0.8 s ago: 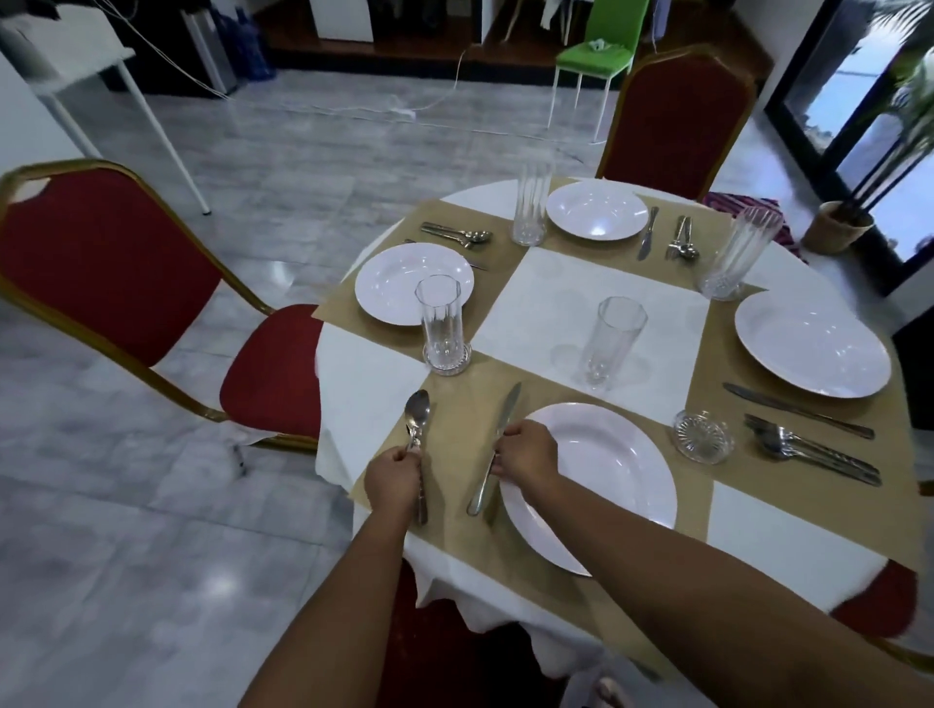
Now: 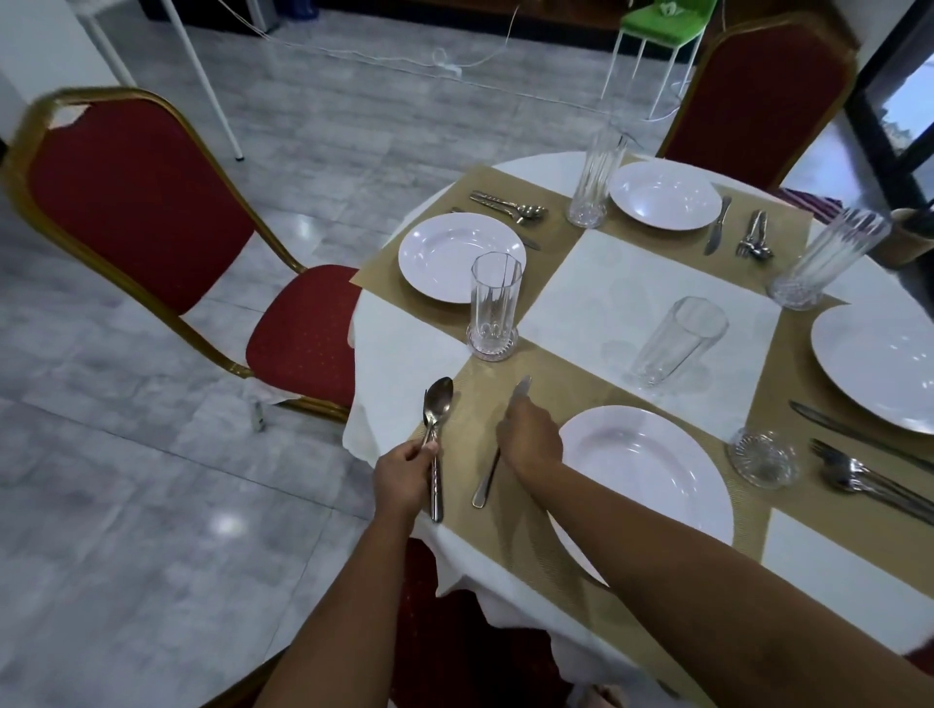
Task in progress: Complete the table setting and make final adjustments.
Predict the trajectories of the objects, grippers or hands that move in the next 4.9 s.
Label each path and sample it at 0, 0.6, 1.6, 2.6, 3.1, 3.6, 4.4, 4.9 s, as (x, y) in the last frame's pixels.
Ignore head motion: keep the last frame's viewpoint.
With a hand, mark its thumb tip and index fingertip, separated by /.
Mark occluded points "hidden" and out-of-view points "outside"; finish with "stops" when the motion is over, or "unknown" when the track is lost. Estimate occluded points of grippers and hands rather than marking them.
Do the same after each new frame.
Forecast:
silver table knife: (499, 445) (521, 446) (536, 453) stops
silver spoons: (435, 432) (434, 432) (434, 434) (437, 434) (481, 426) (490, 420) stops
silver fork: (435, 455) (435, 456) (436, 458) (437, 457) (483, 458) (514, 445) (509, 428) (508, 434)
left hand: (434, 442)/(440, 455) (434, 441)/(439, 442) (434, 442)/(438, 445) (436, 442)/(440, 447) (488, 445)/(488, 444) (479, 450)/(505, 440) (482, 442)/(480, 435) (470, 456)/(472, 447)
right hand: (516, 419)/(522, 394) (494, 474)/(523, 430) (508, 481)/(539, 436) (506, 483)/(534, 454) (488, 491)/(491, 509) (503, 472)/(499, 483) (495, 453)/(491, 456) (501, 457)/(499, 459)

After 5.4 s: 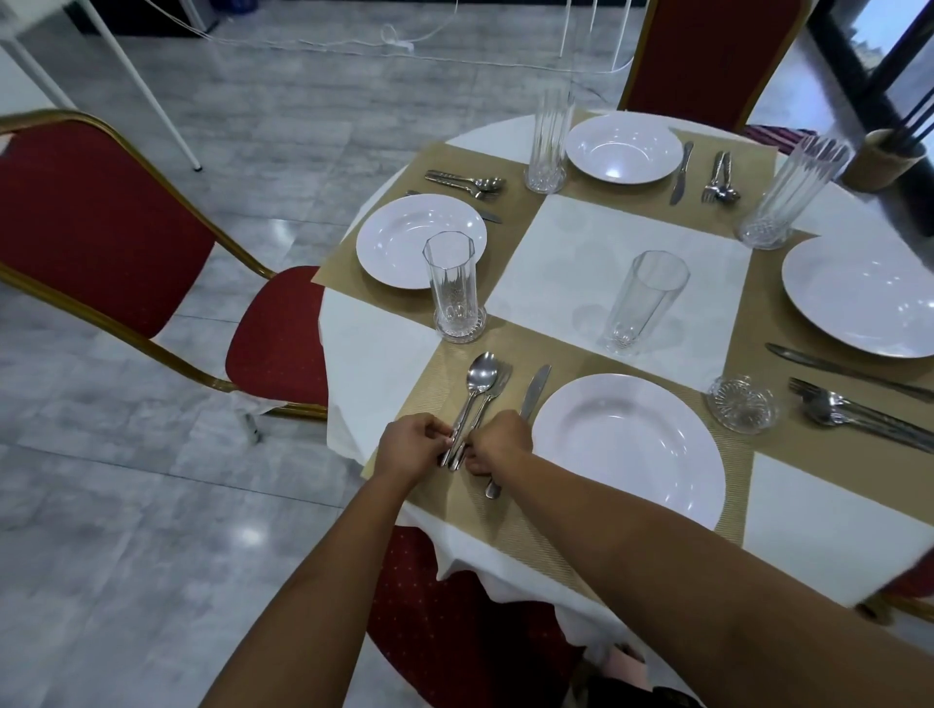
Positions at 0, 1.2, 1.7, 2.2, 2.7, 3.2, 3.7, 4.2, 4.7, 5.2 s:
tall clear drinking glass: (644, 301) (644, 301) (644, 301) (649, 297) (724, 304) (825, 365) (805, 370) (802, 376) (799, 374) (791, 374)
left hand: (448, 444)/(449, 436) (448, 447)/(448, 434) (519, 523)/(487, 482) (529, 536)/(491, 506) (634, 598)/(586, 571) (778, 588)/(723, 550) (782, 556)/(731, 516) (782, 558)/(732, 512) stops
right hand: (472, 443)/(469, 447) (477, 449)/(474, 457) (610, 366)/(630, 358) (624, 320)/(662, 299) (700, 331)/(724, 306) (796, 385)/(823, 355) (784, 390)/(808, 363) (778, 397)/(805, 370) (777, 399)/(799, 368) (775, 405)/(795, 371)

